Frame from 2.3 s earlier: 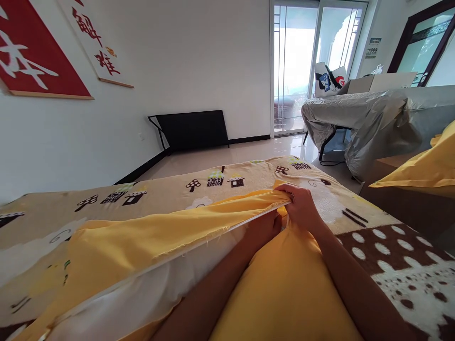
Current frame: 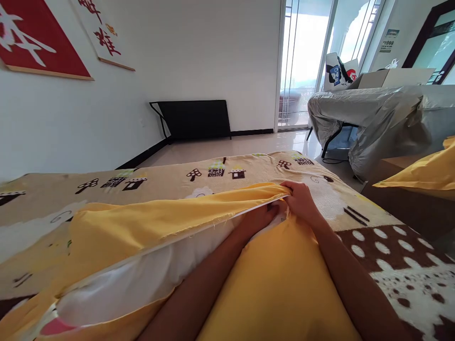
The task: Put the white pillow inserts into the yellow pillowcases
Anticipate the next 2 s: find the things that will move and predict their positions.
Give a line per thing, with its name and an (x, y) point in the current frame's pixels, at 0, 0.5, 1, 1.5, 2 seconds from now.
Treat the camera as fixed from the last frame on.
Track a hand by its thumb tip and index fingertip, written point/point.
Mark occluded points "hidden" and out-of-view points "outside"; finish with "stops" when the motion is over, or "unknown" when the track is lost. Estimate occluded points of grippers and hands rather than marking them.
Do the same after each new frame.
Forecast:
white pillow insert: (146, 275) (145, 277) (140, 284) (142, 284) (146, 277)
left hand: (278, 206)/(283, 192) (284, 210)/(293, 212) (279, 207)/(287, 200) (282, 209)/(288, 208) (286, 212)/(290, 201)

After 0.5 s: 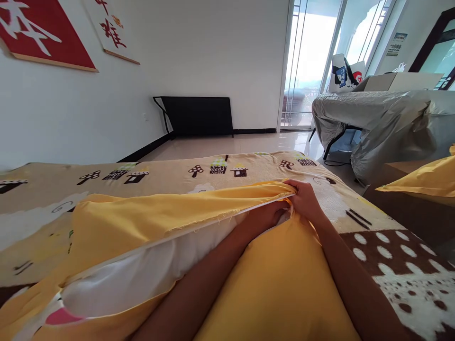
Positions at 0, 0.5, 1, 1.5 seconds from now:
left hand: (287, 210)/(296, 212) (282, 206)/(290, 200) (285, 209)/(291, 208) (289, 212)/(293, 201)

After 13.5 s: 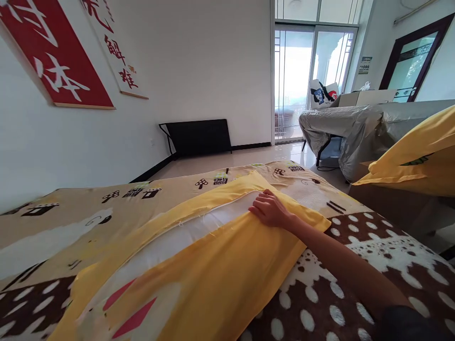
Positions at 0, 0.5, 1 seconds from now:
yellow pillowcase: (203, 270) (216, 263) (216, 203)
white pillow insert: (185, 239) (193, 240) (206, 241)
right hand: (249, 208)/(257, 213) (286, 231)/(293, 232) (288, 227)/(291, 234)

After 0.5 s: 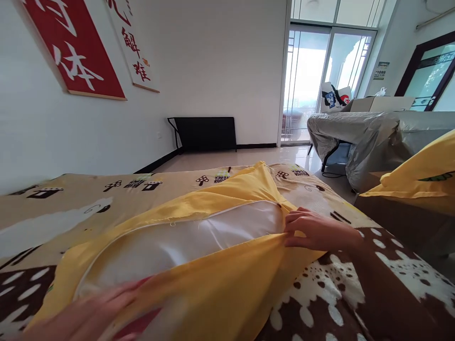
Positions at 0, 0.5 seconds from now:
yellow pillowcase: (203, 275) (210, 207)
white pillow insert: (181, 246) (195, 248)

